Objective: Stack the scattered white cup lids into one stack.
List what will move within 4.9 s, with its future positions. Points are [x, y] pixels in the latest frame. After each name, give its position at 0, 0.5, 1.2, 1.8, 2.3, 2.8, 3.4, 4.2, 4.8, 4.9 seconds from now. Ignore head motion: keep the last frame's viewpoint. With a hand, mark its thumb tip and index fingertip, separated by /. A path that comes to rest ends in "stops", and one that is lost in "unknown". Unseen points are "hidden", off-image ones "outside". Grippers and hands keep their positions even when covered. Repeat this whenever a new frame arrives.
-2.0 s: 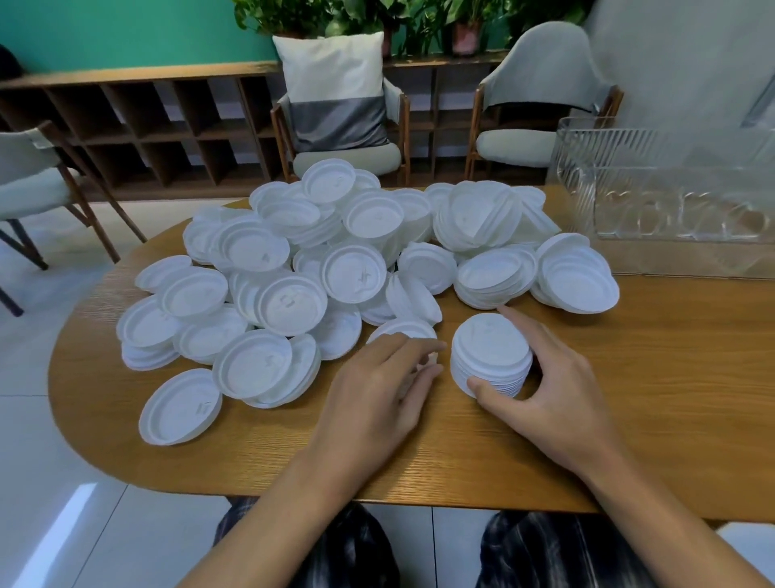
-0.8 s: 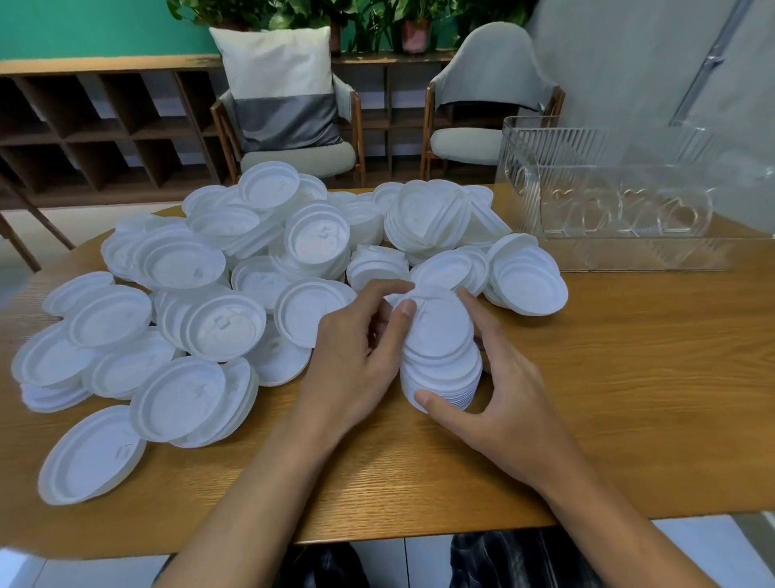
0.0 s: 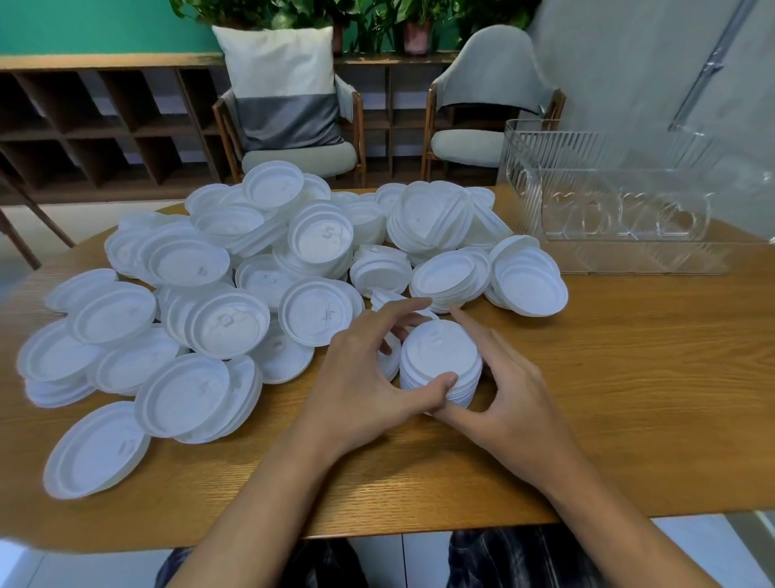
white cup lid: [387, 356] [387, 356] [373, 349] [395, 322] [429, 348] [432, 353] [443, 352] [443, 352] hidden hidden
white cup lid: hidden hidden hidden [375, 371] [375, 371] [375, 371] [368, 354] [412, 327] [436, 348] [436, 349]
left hand: [452, 382]/[432, 304] [453, 390]/[432, 303] [379, 378]/[387, 345] [360, 318]/[365, 283] [436, 371]/[417, 315] [447, 389]/[421, 318] [384, 383]/[387, 361] [365, 296]/[380, 290] [452, 380]/[428, 317] [454, 383]/[430, 318]
right hand: [424, 397]/[449, 309] [423, 398]/[453, 309] [422, 400]/[441, 317] [421, 394]/[452, 298] [417, 396]/[438, 311] [416, 417]/[439, 312] [422, 402]/[447, 311] [421, 395]/[448, 302] [423, 397]/[442, 310] [423, 401]/[442, 311]

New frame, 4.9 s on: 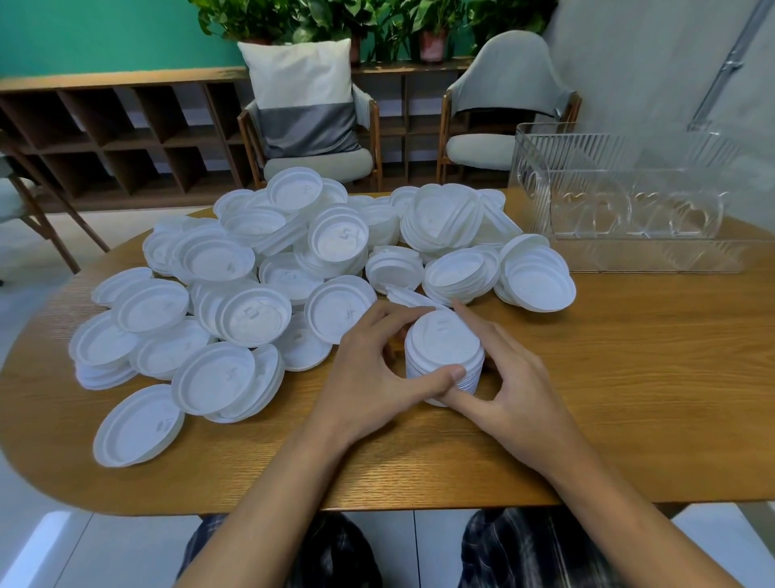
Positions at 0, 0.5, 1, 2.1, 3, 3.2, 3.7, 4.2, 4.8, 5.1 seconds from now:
stack of white cup lids: [444, 359] [453, 360] [486, 356] [472, 349] [462, 352] [462, 351] [470, 349] [470, 348] [446, 360] [437, 354]
white cup lid: [443, 338] [482, 333] [482, 333] [482, 333] hidden hidden hidden hidden hidden hidden
white cup lid: [414, 298] [420, 306] [419, 312] [415, 291] [463, 328] [464, 328] [466, 328] [466, 328] [466, 328] hidden
left hand: [461, 371]/[440, 311] [385, 327]/[401, 295] [417, 341]/[425, 317] [393, 305]/[388, 273] [480, 361]/[453, 306] [475, 358]/[457, 302] [408, 340]/[409, 318] [411, 341]/[416, 317] [400, 305]/[395, 285] [419, 316]/[409, 301]
right hand: [432, 388]/[451, 305] [437, 391]/[459, 311] [474, 386]/[488, 310] [457, 370]/[478, 301] [454, 375]/[467, 297] [452, 376]/[470, 300] [456, 375]/[478, 301] [456, 375]/[478, 302] [432, 371]/[459, 278] [422, 369]/[436, 291]

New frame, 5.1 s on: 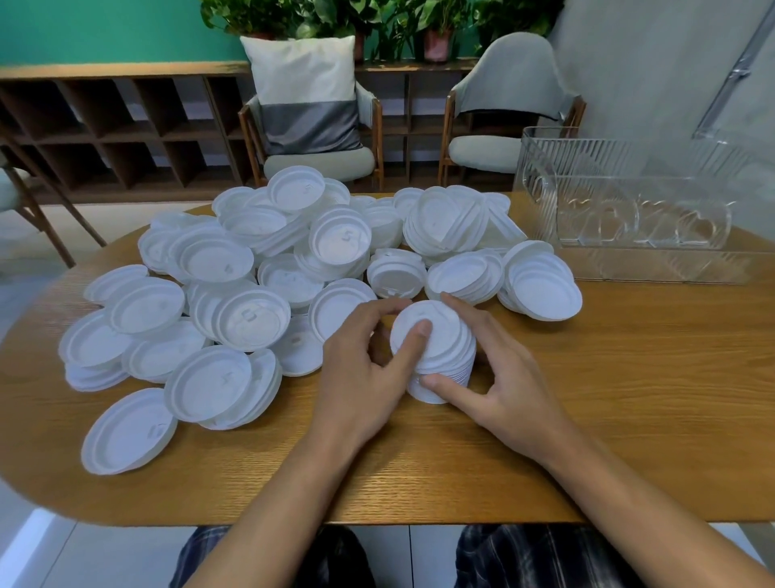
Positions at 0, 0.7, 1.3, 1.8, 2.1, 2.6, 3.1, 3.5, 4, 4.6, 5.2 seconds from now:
stack of white cup lids: [441, 364] [435, 355] [434, 357] [434, 354] [432, 350] [443, 345] [444, 343] [441, 351] [441, 341] [451, 338] [451, 337]
white cup lid: [340, 313] [340, 313] [340, 313] [344, 314] [342, 312] [368, 314] [382, 292] [431, 304] [442, 315] [453, 314] [453, 314]
left hand: [423, 324]/[412, 307] [453, 356]/[426, 301] [459, 362]/[435, 309] [375, 342]/[372, 315] [366, 354]/[376, 326] [366, 355]/[386, 322] [359, 303]/[351, 271] [403, 285]/[409, 281] [457, 345]/[430, 290] [375, 343]/[379, 313] [363, 334]/[351, 302]
right hand: [425, 379]/[440, 298] [428, 378]/[448, 294] [430, 380]/[453, 299] [423, 380]/[442, 296] [423, 375]/[432, 297] [431, 369]/[445, 296] [431, 362]/[446, 293] [429, 364]/[452, 277] [434, 364]/[448, 288] [439, 363]/[458, 287] [439, 362]/[457, 286]

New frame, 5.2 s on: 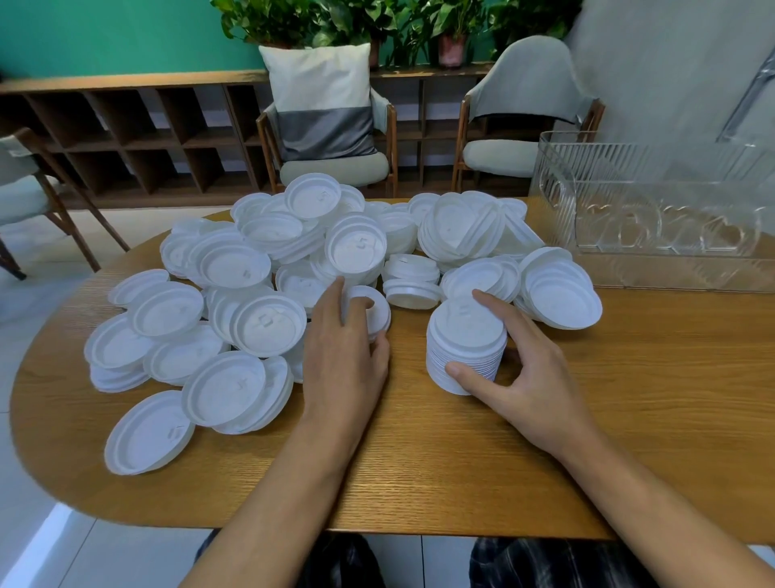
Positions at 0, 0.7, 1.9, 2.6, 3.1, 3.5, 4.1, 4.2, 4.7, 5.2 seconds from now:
stack of white cup lids: [466, 346] [468, 345] [456, 352] [481, 346] [481, 345] [480, 347] [470, 361] [470, 361] [467, 359] [463, 358]
white cup lid: [364, 310] [395, 316] [456, 324] [486, 323] [486, 323] [486, 323] [486, 323] [486, 323] hidden hidden
white cup lid: hidden hidden [411, 326] [415, 322] [413, 309] [417, 307] [442, 323] [444, 324] [457, 315] [455, 322]
left hand: [377, 340]/[366, 308] [417, 323]/[383, 292] [474, 352]/[441, 300] [423, 352]/[414, 348] [408, 316]/[399, 307] [382, 306]/[400, 308] [418, 301]/[417, 297] [418, 301]/[424, 298] [451, 346]/[444, 286] [456, 341]/[429, 276]
right hand: [455, 370]/[473, 294] [455, 369]/[474, 295] [449, 374]/[469, 293] [464, 369]/[489, 298] [468, 363]/[489, 295] [468, 358]/[488, 285] [457, 362]/[464, 299] [455, 362]/[466, 300] [454, 367]/[488, 280] [452, 376]/[477, 301]

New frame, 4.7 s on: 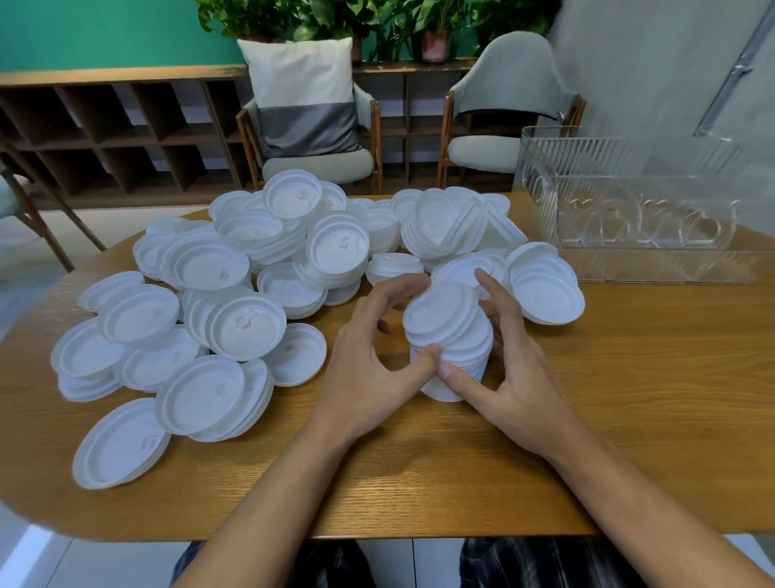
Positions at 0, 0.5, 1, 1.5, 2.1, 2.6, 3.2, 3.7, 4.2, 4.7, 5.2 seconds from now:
stack of white cup lids: [451, 358] [447, 356] [443, 354] [443, 355] [509, 353] [522, 348] [512, 341] [512, 343] [507, 343] [510, 343] [519, 341]
white cup lid: [440, 313] [438, 320] [444, 325] [444, 330] [519, 322] [519, 322] [519, 322] hidden hidden hidden hidden
white cup lid: [461, 270] [461, 270] [461, 270] [461, 270] [461, 270] [461, 274] [467, 266] [516, 312] [512, 313] [521, 314] [521, 314]
left hand: [434, 345]/[426, 283] [439, 339]/[411, 273] [459, 345]/[419, 280] [453, 355]/[435, 301] [431, 324]/[439, 299] [459, 303]/[465, 287] [445, 278]/[438, 237] [512, 326]/[497, 286] [528, 343]/[498, 289] [465, 320]/[473, 290] [449, 284]/[441, 254]
right hand: [437, 365]/[471, 277] [435, 375]/[460, 298] [434, 376]/[449, 302] [431, 387]/[448, 303] [494, 382]/[521, 300] [500, 375]/[536, 302] [491, 354]/[529, 295] [493, 356]/[529, 286] [493, 359]/[525, 283] [491, 362]/[521, 295] [496, 357]/[532, 293]

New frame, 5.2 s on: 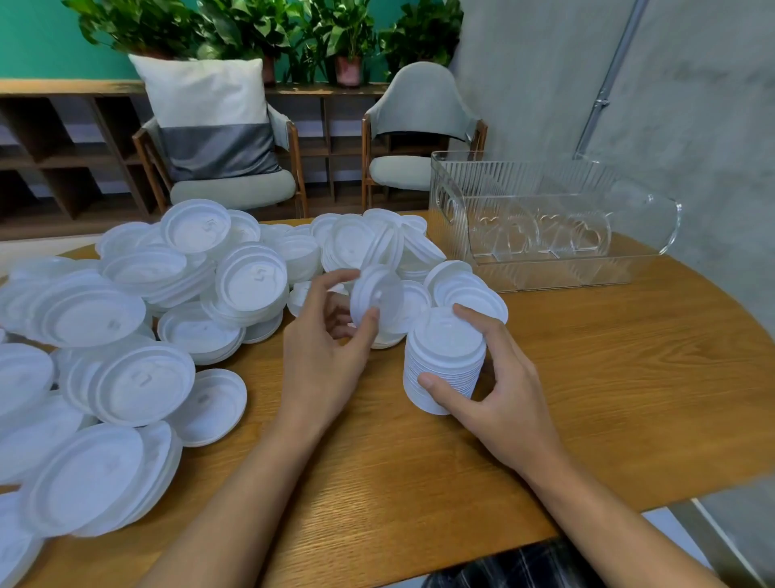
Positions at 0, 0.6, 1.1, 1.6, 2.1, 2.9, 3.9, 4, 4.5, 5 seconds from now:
stack of white cup lids: [444, 361] [434, 377] [434, 369] [444, 366] [451, 364] [444, 364] [432, 373] [431, 372] [431, 372] [448, 363]
white cup lid: [377, 299] [419, 324] [435, 339] [449, 337] [449, 337] [449, 337] hidden hidden hidden hidden
white cup lid: [403, 306] [403, 306] [403, 306] [397, 306] [382, 316] [381, 307] [433, 338] [431, 337] [433, 342] [451, 333]
left hand: [372, 311]/[361, 282] [389, 309]/[406, 299] [451, 365]/[436, 307] [392, 330]/[397, 313] [393, 352]/[388, 339] [349, 283]/[368, 272] [458, 374]/[431, 298] [453, 361]/[429, 296] [452, 369]/[426, 315] [383, 355]/[388, 334]
right hand: [424, 380]/[451, 313] [420, 384]/[450, 301] [423, 380]/[444, 313] [429, 385]/[457, 317] [433, 380]/[463, 315] [430, 379]/[457, 305] [426, 384]/[447, 305] [422, 389]/[444, 309] [417, 395]/[442, 315] [429, 384]/[461, 313]

